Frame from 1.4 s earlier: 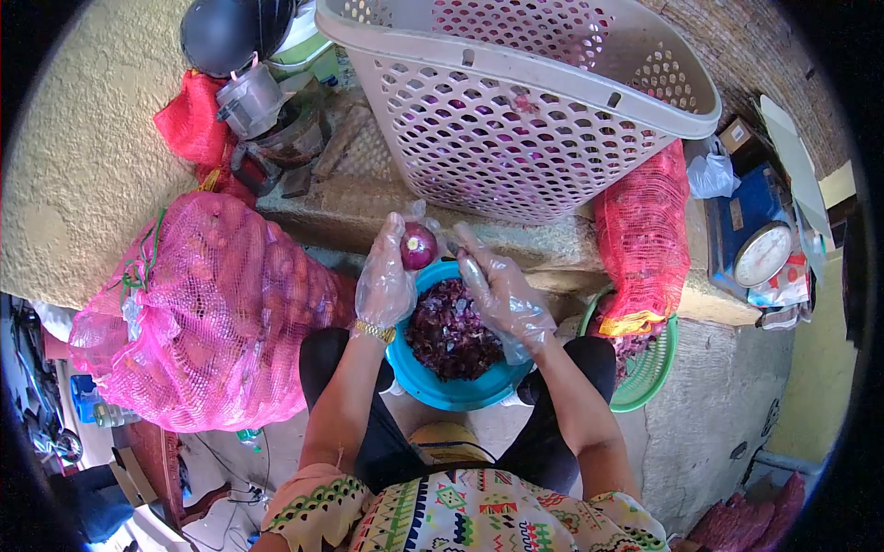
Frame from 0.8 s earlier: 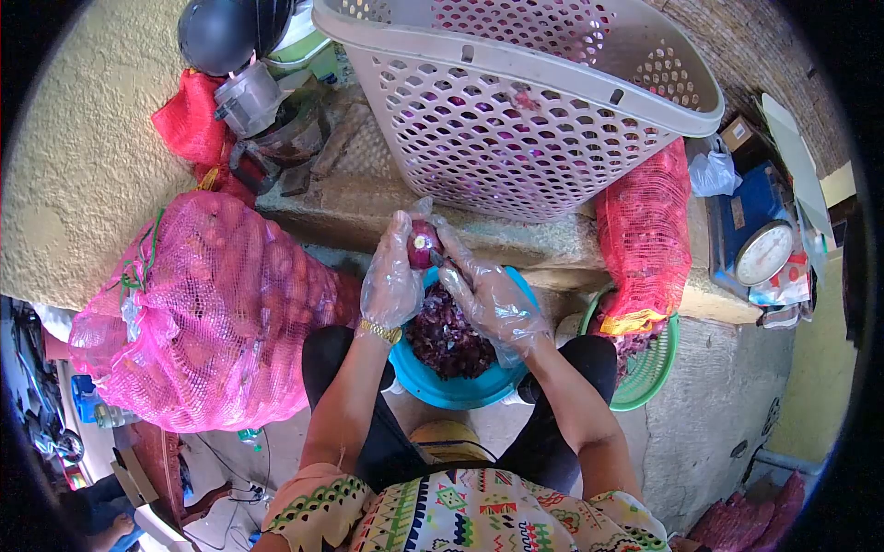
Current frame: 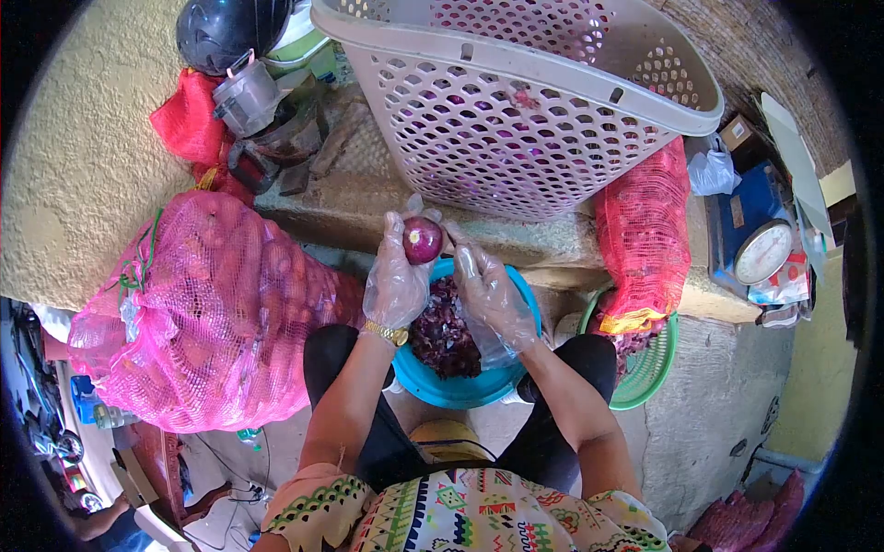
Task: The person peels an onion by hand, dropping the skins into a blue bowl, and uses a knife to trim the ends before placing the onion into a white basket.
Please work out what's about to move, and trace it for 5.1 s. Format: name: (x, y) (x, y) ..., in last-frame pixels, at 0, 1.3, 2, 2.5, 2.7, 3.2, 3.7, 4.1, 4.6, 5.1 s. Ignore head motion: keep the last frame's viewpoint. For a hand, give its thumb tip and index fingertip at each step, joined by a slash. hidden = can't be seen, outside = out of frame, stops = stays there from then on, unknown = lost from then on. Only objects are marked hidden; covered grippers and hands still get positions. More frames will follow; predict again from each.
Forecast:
small knife: (450, 244) (445, 260) (445, 259) (447, 260) (447, 260) (442, 245) (439, 253) (443, 245) (452, 253) (442, 261)
left hand: (384, 216)/(417, 205) (394, 215)/(426, 216) (389, 215)/(423, 217) (389, 214)/(423, 210) (389, 215)/(423, 213) (398, 220)/(420, 214) (378, 215)/(408, 204) (385, 216)/(415, 204) (383, 218)/(406, 204) (417, 244)/(404, 217)
right hand: (455, 255)/(447, 237) (441, 275)/(439, 232) (442, 271)/(439, 232) (443, 269)/(437, 233) (443, 270)/(437, 235) (449, 255)/(436, 246) (443, 265)/(444, 230) (441, 259)/(438, 225) (461, 248)/(448, 269) (439, 274)/(438, 229)

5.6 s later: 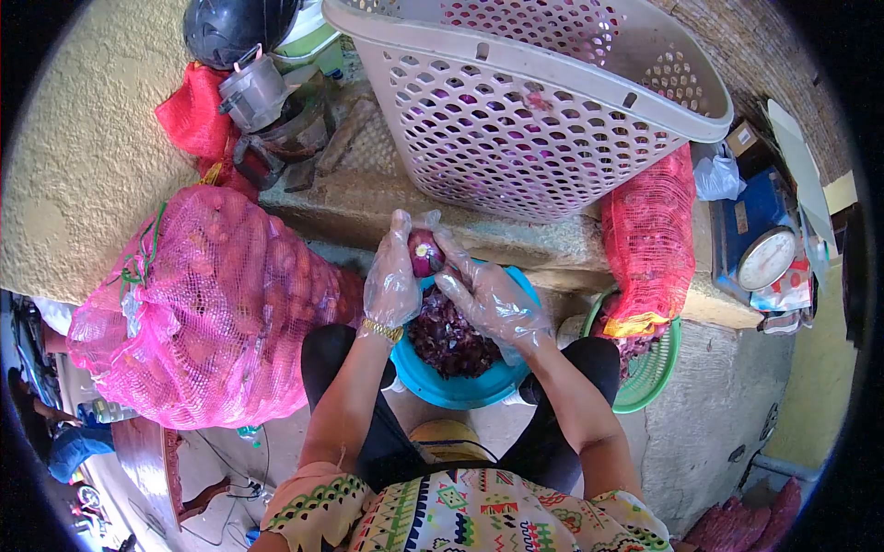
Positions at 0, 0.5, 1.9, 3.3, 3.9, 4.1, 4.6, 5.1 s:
red onion: (424, 253) (425, 251) (428, 250) (430, 248) (429, 250) (413, 245) (398, 247) (435, 248)
small knife: (447, 268) (449, 267) (450, 264) (453, 257) (457, 251) (460, 261) (449, 271) (462, 258)
left hand: (398, 215)/(432, 223) (402, 218)/(429, 222) (407, 217)/(429, 219) (411, 221)/(424, 215) (429, 236)/(421, 214) (419, 237)/(402, 211) (372, 232)/(385, 226) (437, 237)/(416, 214)
right hand: (441, 280)/(438, 236) (444, 278)/(439, 234) (442, 278)/(439, 240) (449, 263)/(455, 229) (466, 245)/(448, 261) (469, 247)/(458, 278) (457, 270)/(442, 283) (461, 272)/(464, 242)

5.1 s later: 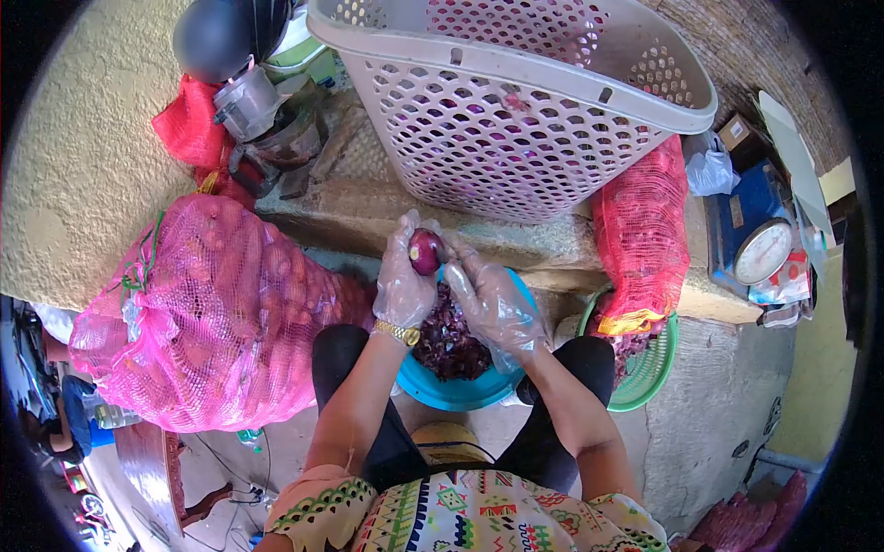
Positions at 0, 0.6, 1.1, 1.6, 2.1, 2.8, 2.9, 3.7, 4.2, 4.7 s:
red onion: (425, 251) (440, 247) (435, 246) (433, 249) (435, 250) (398, 249) (398, 247) (414, 258) stops
left hand: (427, 240)/(406, 218) (439, 233)/(422, 211) (437, 244)/(421, 208) (431, 227)/(423, 218) (439, 252)/(424, 209) (375, 227)/(385, 217) (375, 228)/(384, 218) (421, 248)/(402, 222) (393, 220)/(427, 225) (394, 225)/(423, 227)
right hand: (449, 273)/(453, 244) (454, 268)/(458, 236) (456, 258)/(454, 230) (448, 259)/(454, 222) (455, 250)/(445, 241) (439, 302)/(455, 306) (441, 311)/(458, 315) (445, 274)/(441, 240) stops

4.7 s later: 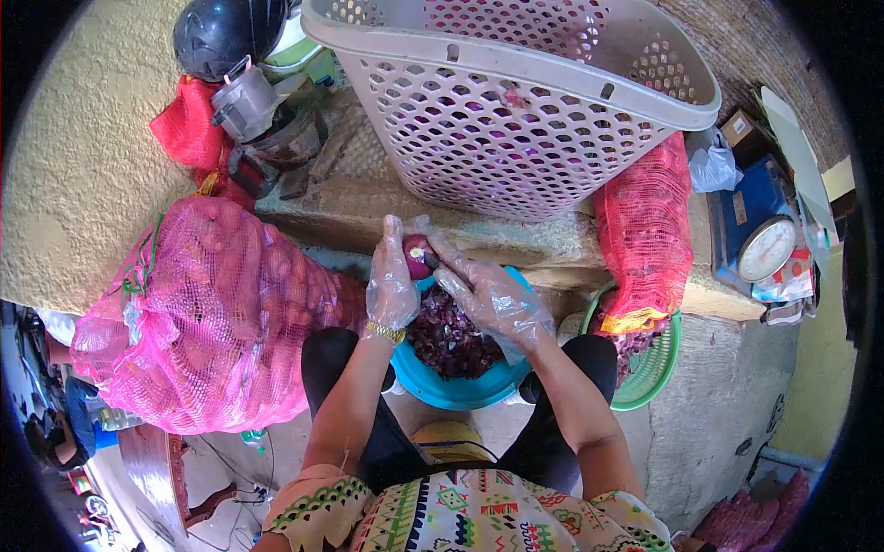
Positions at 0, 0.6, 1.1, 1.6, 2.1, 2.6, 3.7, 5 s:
red onion: (418, 257) (416, 256) (416, 257) (430, 252) (441, 277) (441, 281) (431, 273) (436, 269)
small knife: (441, 265) (442, 254) (456, 254) (473, 249) (469, 281) (467, 284) (462, 285) (460, 277)
left hand: (393, 225)/(423, 227) (387, 220)/(419, 228) (386, 223)/(420, 235) (406, 224)/(431, 226) (429, 230)/(462, 261) (436, 239)/(461, 255) (422, 230)/(455, 258) (422, 231)/(449, 254)
right hand: (440, 276)/(436, 238) (443, 264)/(430, 238) (453, 259)/(450, 251) (454, 268)/(473, 255) (441, 315)/(472, 276) (438, 313)/(468, 280) (427, 311)/(463, 286) (427, 302)/(465, 280)

